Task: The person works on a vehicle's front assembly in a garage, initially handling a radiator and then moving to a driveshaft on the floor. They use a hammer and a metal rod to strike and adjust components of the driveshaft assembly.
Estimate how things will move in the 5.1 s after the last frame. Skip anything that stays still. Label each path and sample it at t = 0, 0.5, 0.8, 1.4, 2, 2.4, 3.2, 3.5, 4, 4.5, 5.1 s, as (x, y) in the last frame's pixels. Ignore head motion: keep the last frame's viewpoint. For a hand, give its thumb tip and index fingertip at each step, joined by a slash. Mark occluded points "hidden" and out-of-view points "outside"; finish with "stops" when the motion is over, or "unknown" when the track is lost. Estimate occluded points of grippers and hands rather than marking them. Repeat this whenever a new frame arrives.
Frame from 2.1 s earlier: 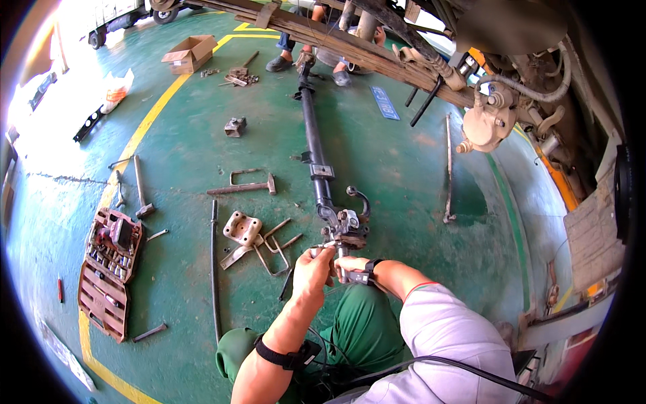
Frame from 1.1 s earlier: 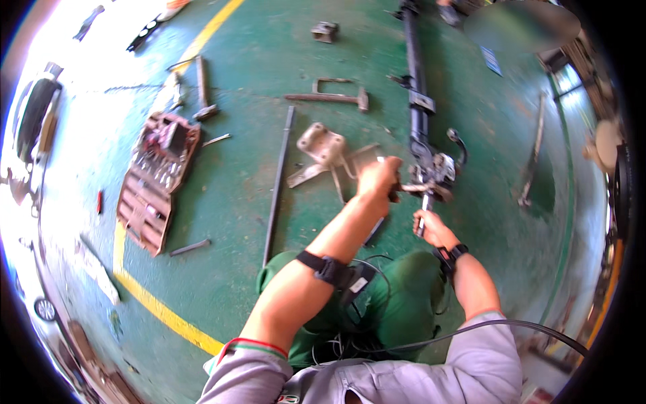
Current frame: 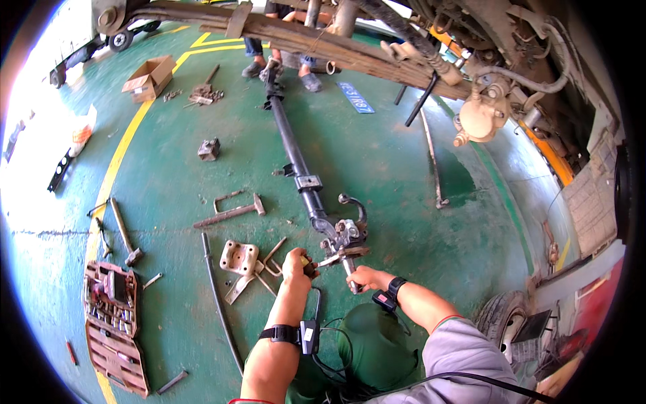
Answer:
small dark bottle with yellow label: (308, 266) (305, 265) (304, 265) (304, 265) (302, 265) (303, 266) (309, 267) (308, 265) (320, 267) (314, 264) (243, 278)
left hand: (303, 249)/(305, 253) (302, 251)/(304, 253) (301, 251)/(304, 255) (300, 251)/(303, 254) (300, 251)/(302, 254) (299, 250)/(302, 253) (303, 251)/(305, 254) (304, 249)/(306, 252) (314, 249)/(316, 253) (303, 248)/(306, 252) (233, 261)/(238, 263)
right hand: (346, 279)/(349, 283) (342, 280)/(345, 286) (342, 281)/(344, 287) (342, 282)/(345, 287) (343, 283)/(345, 288) (342, 285)/(345, 288) (394, 97)/(400, 89) (417, 61)/(431, 41) (421, 68)/(433, 49) (314, 225)/(313, 222) (288, 283)/(291, 274)

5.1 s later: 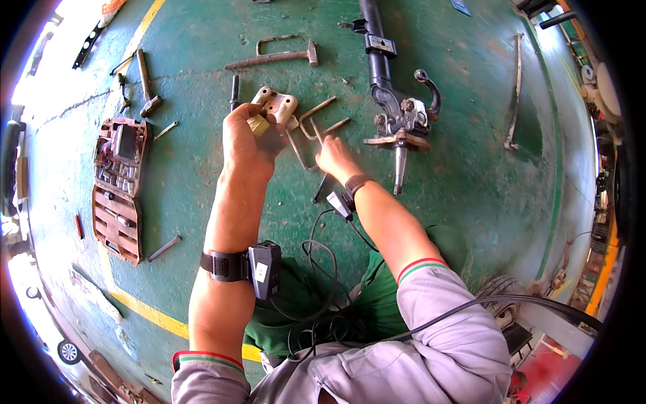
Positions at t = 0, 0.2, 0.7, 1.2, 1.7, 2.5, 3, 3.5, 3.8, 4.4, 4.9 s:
small dark bottle with yellow label: (263, 130) (267, 128) (263, 133) (262, 132) (289, 120) (302, 119) (302, 112) (302, 121) (303, 128) (305, 122) (310, 113)
rusty U-bolt: (321, 119) (322, 118) (322, 118) (325, 124) (324, 126) (323, 53) (329, 48) (304, 86) (291, 103) (307, 131) (312, 139)
rusty U-bolt: (305, 148) (305, 148) (305, 148) (309, 142) (316, 152) (289, 72) (274, 65) (271, 85) (265, 98) (288, 142) (298, 148)
left hand: (257, 105)/(262, 109) (261, 103)/(267, 106) (260, 108)/(267, 111) (260, 110)/(268, 114) (286, 97)/(292, 100) (305, 94)/(302, 97) (312, 86)/(310, 86) (302, 95)/(302, 101) (300, 101)/(298, 106) (304, 104)/(304, 112) (318, 105)/(316, 109)
right hand: (323, 153)/(330, 144) (323, 153)/(330, 151) (319, 137)/(330, 137) (330, 136)/(336, 135) (325, 125)/(325, 123) (334, 57)/(322, 51) (359, 46)/(343, 42) (309, 83)/(303, 92) (302, 92)/(300, 115) (306, 108)/(309, 128) (322, 118)/(324, 128)

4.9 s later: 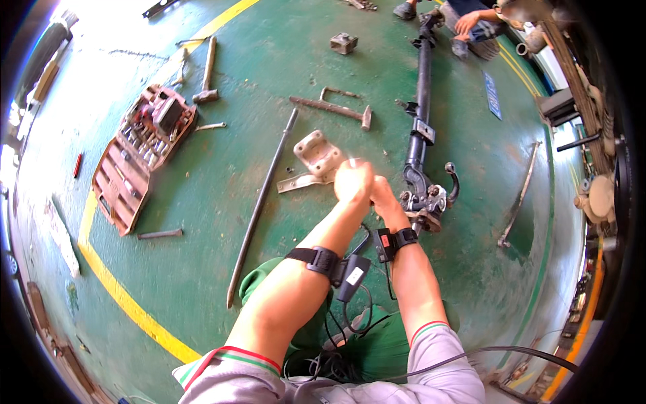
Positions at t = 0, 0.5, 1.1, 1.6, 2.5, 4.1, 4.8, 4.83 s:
small dark bottle with yellow label: (355, 170) (381, 174) (357, 164) (369, 179) hidden hidden hidden hidden
rusty U-bolt: (361, 191) (347, 198) (325, 189) (336, 181) (372, 186) stops
rusty U-bolt: (358, 195) (343, 200) (320, 192) (333, 184) (370, 191) stops
black U-bolt: (362, 240) (362, 240) (362, 240) (362, 240) (357, 232) (367, 202) stops
left hand: (365, 166)/(361, 169) (389, 172)/(384, 173) (363, 161)/(357, 165) (375, 180)/(367, 180) (344, 205)/(338, 207) (351, 222)/(347, 216) (371, 202)/(361, 198) (374, 202)/(364, 198)
right hand: (362, 178)/(359, 187) (380, 191)/(375, 195) (360, 199)/(356, 200) (360, 203)/(364, 213) (365, 213)/(367, 210) (310, 244)/(309, 242) (357, 200)/(360, 199) (362, 200)/(364, 198)

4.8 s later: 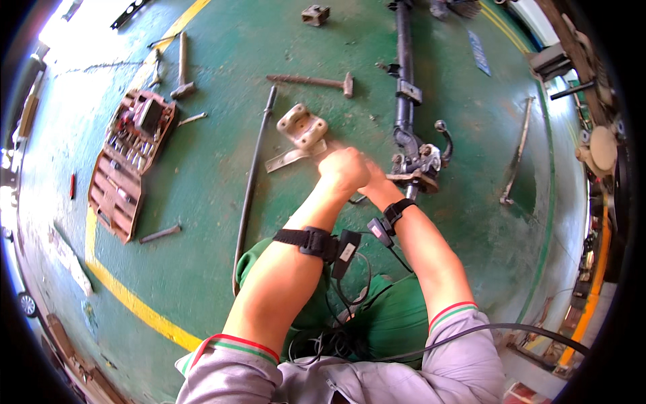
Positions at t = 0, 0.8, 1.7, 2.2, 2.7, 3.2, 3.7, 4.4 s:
black U-bolt: hidden (399, 138) (407, 150) (403, 147) (401, 145) (407, 150) (401, 145) (398, 134)
small dark nut: hidden (431, 145) (441, 150) (439, 140) (445, 135) (445, 143) (445, 135) (444, 135)
left hand: (362, 169)/(352, 166) (376, 121)/(376, 125) (376, 105)/(390, 126) (384, 127)/(387, 128) (384, 121)/(389, 125) (388, 125)/(393, 130) unknown
right hand: (352, 169)/(355, 167) (437, 126)/(432, 137) (450, 133)/(442, 137) (448, 133)/(437, 135) (456, 128)/(442, 130) (451, 131)/(440, 131) (455, 126)/(443, 130) (458, 131)/(445, 133)

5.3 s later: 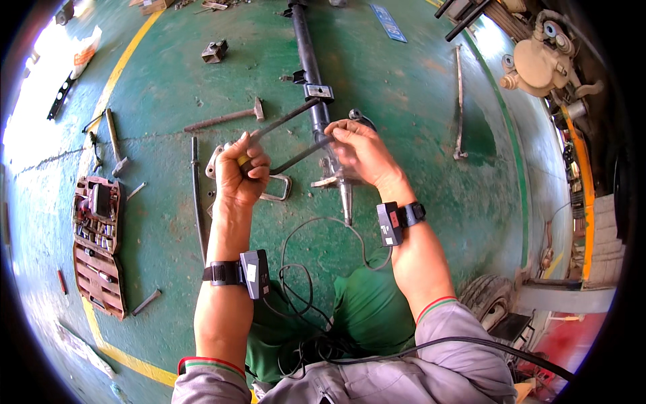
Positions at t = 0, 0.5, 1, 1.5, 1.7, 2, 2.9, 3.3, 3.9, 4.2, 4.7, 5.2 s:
small dark bottle with yellow label: (244, 164) (249, 162) (275, 167) (282, 153) (281, 156) (283, 164) (279, 180) (287, 181) (279, 182) (275, 184) (276, 179) (269, 192)
black U-bolt: (288, 141) (290, 139) (306, 140) (318, 143) (311, 151) (316, 159) (318, 161) (323, 161) (315, 160) (309, 160) (283, 150) (263, 175)
small dark nut: (334, 136) (334, 137) (349, 128) (354, 126) (345, 129) (350, 132) (345, 133) (354, 133) (346, 129) (340, 127) (319, 134) outside
left hand: (242, 133)/(249, 139) (248, 132)/(258, 133) (278, 137)/(284, 136) (296, 133)/(297, 149) (289, 131)/(294, 150) (299, 137)/(298, 161) (292, 147)/(289, 167) (306, 146)/(303, 170) (294, 148)/(292, 168) (291, 149)/(289, 171) (282, 147)/(286, 164) (271, 171)/(275, 179)
right hand: (338, 127)/(333, 135) (338, 126)/(335, 133) (351, 113)/(347, 123) (356, 114)/(350, 120) (351, 115)/(344, 121) (352, 115)/(344, 123) (349, 118)/(341, 127) (355, 120)/(350, 123) (349, 120)/(337, 117) (347, 115)/(335, 118) (324, 121)/(319, 129) outside

